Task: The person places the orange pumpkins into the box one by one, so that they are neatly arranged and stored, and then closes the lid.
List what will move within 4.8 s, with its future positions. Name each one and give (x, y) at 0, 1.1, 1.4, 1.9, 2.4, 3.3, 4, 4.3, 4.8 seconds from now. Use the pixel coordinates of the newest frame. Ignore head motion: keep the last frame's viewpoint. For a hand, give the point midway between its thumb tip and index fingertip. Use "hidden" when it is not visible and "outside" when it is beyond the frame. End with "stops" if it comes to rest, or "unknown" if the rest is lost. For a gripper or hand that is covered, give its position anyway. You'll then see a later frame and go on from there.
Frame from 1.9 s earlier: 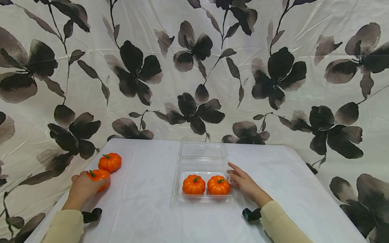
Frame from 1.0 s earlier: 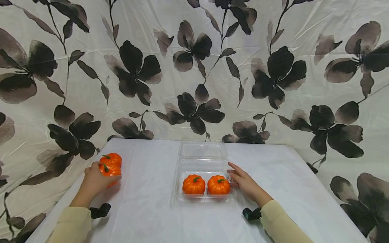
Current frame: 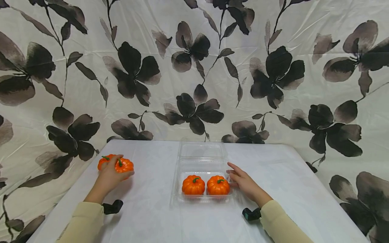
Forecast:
small orange pumpkin: (123, 169) (134, 166) (139, 164) (147, 161) (158, 158) (170, 158) (181, 157) (185, 158) (193, 160)
left hand: (123, 163) (125, 156) (130, 154) (138, 151) (150, 149) (165, 151) (177, 151) (181, 153) (189, 156)

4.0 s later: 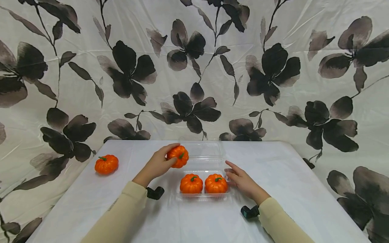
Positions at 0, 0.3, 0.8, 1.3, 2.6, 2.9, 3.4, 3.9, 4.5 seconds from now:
small orange pumpkin: (178, 157) (183, 157) (190, 159) (196, 161) (208, 165) (210, 166) (213, 166) stops
left hand: (174, 150) (178, 152) (186, 155) (192, 157) (203, 163) (204, 164) (207, 165) stops

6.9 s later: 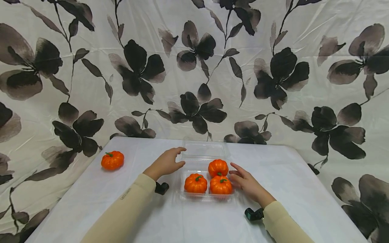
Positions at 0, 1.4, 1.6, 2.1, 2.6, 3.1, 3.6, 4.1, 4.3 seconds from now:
left hand: (181, 156) (144, 158) (138, 158) (125, 158) (114, 158) (108, 159) stops

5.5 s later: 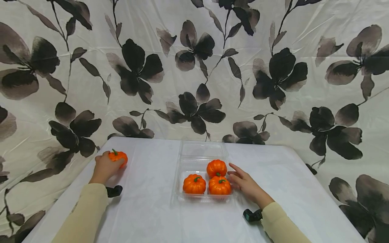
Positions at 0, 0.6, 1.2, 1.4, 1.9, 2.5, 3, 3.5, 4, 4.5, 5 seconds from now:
small orange pumpkin: (117, 159) (126, 155) (139, 153) (143, 153) (154, 155) (166, 158) (174, 159) (183, 160) (188, 162) (191, 163) (192, 164)
left hand: (110, 157) (122, 151) (132, 144) (134, 143) (145, 146) (157, 150) (166, 151) (175, 153) (182, 156) (187, 158) (187, 160)

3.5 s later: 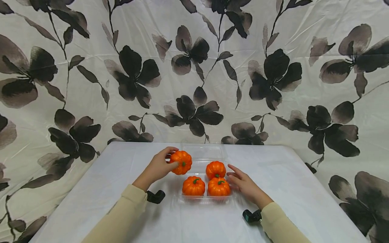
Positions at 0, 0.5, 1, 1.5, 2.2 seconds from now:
small orange pumpkin: (181, 162) (186, 164) (189, 165) (190, 166) (191, 168)
left hand: (174, 156) (180, 158) (185, 161) (185, 162) (186, 165)

